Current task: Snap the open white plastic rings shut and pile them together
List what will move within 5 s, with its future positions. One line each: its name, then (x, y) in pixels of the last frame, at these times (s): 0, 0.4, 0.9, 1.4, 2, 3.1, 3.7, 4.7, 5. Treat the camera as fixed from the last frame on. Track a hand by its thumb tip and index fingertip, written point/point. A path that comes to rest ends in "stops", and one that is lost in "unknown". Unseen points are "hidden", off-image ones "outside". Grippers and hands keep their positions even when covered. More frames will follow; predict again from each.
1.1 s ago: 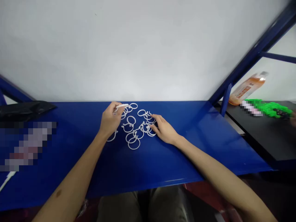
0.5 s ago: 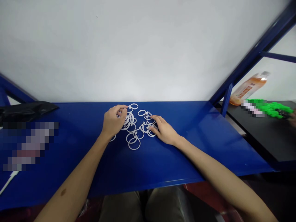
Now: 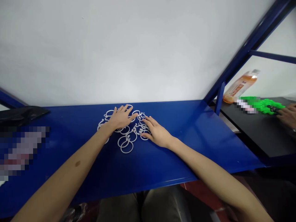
white plastic ring: hidden hidden hidden (140, 124) (140, 124) (146, 133) (174, 118) (172, 119) (172, 119)
white plastic ring: hidden hidden hidden hidden hidden hidden (145, 125) (147, 133) (149, 130)
bunch of white plastic rings: (120, 122) (124, 126) (121, 124) (118, 125) (115, 124) (112, 125) stops
left hand: (138, 114)/(133, 108) (135, 124)/(134, 114) (117, 131)/(114, 119) (107, 114)/(108, 112) (132, 125)/(130, 125) (144, 122)/(143, 125) (145, 128)/(146, 128) (141, 125)/(147, 122) (144, 124)/(143, 120)

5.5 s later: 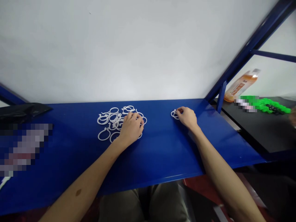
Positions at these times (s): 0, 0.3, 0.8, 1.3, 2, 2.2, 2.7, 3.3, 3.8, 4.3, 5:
white plastic ring: (143, 120) (151, 119) (152, 126) (152, 131) (172, 111) (172, 115) (169, 115) stops
white plastic ring: hidden hidden hidden hidden (142, 120) (144, 122) (150, 124) (151, 124) (153, 128) (159, 123) (171, 120)
left hand: (143, 124)/(143, 124) (148, 123)/(149, 124) (150, 120)/(151, 117) (150, 121)/(150, 125) (143, 124)/(142, 123) (146, 124)/(146, 124) (150, 118)/(150, 121) (150, 118)/(147, 121) (153, 122)/(148, 121) (148, 121)/(145, 117) (138, 130)/(137, 129)
right hand: (178, 111)/(177, 111) (173, 108)/(171, 108) (154, 122)/(153, 122) (152, 127)/(152, 130) (175, 108)/(173, 109) (174, 110)/(173, 110) (154, 125)/(150, 123) (152, 127)/(151, 120) (154, 124)/(152, 124) (159, 118)/(156, 118) (173, 109)/(171, 108)

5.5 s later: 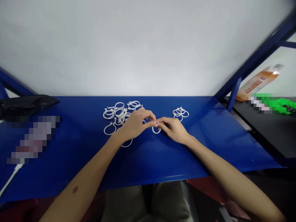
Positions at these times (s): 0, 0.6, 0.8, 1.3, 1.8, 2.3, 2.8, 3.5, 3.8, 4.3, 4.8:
white plastic ring: (156, 128) (157, 130) (156, 131) (186, 111) (186, 113) hidden hidden hidden hidden hidden hidden
white plastic ring: hidden hidden hidden (140, 125) (143, 123) (153, 123) (157, 126) (158, 132) (184, 110) (185, 112) hidden
left hand: (157, 122)/(155, 123) (156, 120)/(156, 125) (156, 121)/(155, 126) (138, 117)/(142, 116) (144, 118)/(142, 120) (155, 119)/(155, 119) (155, 120)/(154, 121) (155, 121)/(154, 125) (136, 116)/(140, 113) (136, 117)/(138, 116) (141, 118)/(141, 119)
right hand: (157, 124)/(154, 125) (159, 126)/(156, 126) (159, 127)/(156, 126) (188, 107)/(188, 108) (186, 110)/(188, 110) (157, 124)/(153, 121) (157, 124)/(156, 123) (158, 129)/(156, 130) (184, 105)/(180, 105) (186, 109)/(183, 108) (173, 109)/(171, 108)

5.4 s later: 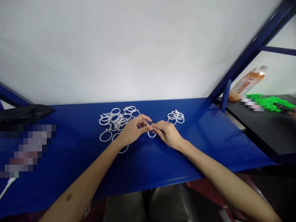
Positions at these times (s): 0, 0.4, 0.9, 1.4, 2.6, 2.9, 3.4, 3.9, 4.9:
white plastic ring: (152, 132) (152, 134) (175, 113) (176, 115) hidden hidden hidden hidden hidden
white plastic ring: (136, 114) (136, 114) (136, 114) (142, 118) (151, 134) (153, 132) (176, 119) (176, 125) (176, 125)
white plastic ring: hidden hidden hidden hidden (136, 113) (136, 113) (135, 114) (137, 116) (151, 117)
left hand: (153, 126)/(151, 123) (150, 129)/(148, 131) (135, 119)/(136, 114) (138, 122)/(139, 121) (148, 125)/(149, 128) (151, 125)/(150, 127) (137, 121)/(137, 119) (138, 121)/(137, 120) (146, 122)/(148, 123)
right hand: (153, 128)/(148, 127) (154, 132)/(148, 132) (177, 110)/(175, 108) (179, 109)/(179, 109) (153, 130)/(154, 133) (155, 128)/(153, 129) (178, 115)/(173, 116) (178, 117)/(173, 115) (165, 117)/(165, 116)

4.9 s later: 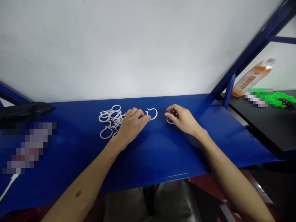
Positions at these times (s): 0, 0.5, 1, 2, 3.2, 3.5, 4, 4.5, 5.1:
white plastic ring: (152, 113) (157, 122) (155, 130) (175, 113) hidden hidden hidden hidden hidden
white plastic ring: hidden (137, 116) (137, 116) (139, 114) (158, 126) (177, 112) hidden hidden hidden
white plastic ring: hidden hidden hidden hidden hidden hidden (134, 118) (150, 122) (152, 122)
left hand: (148, 119)/(149, 120) (154, 123)/(154, 118) (150, 122)/(151, 123) (134, 118)/(136, 114) (147, 120)/(146, 116) (130, 118)/(130, 115) (136, 119)/(139, 114) (150, 125)/(154, 116) (151, 121)/(152, 114)
right hand: (166, 114)/(167, 112) (159, 120)/(158, 120) (155, 126)/(155, 129) (174, 113)/(172, 113) (158, 122)/(154, 123) (178, 108)/(174, 107) (177, 107)/(175, 102) (153, 125)/(152, 123) (156, 122)/(152, 119)

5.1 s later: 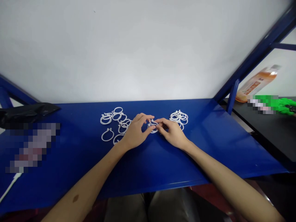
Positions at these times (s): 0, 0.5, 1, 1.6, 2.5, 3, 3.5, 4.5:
white plastic ring: (153, 126) (155, 131) (155, 126) (156, 136) (186, 121) stops
white plastic ring: (153, 129) (153, 129) (153, 129) (153, 129) (154, 128) (157, 128) (158, 134) (183, 116)
left hand: (153, 125)/(154, 118) (154, 123)/(152, 124) (154, 124)/(149, 122) (155, 125)/(151, 127) (154, 132)/(153, 123) (157, 134)/(155, 124) (154, 127)/(155, 130) (153, 128)/(154, 125)
right hand: (158, 125)/(154, 123) (155, 127)/(152, 127) (159, 123)/(156, 121) (157, 131)/(154, 133) (187, 118)/(187, 119) (170, 118)/(169, 116) (157, 129)/(158, 131) (184, 112)/(183, 113)

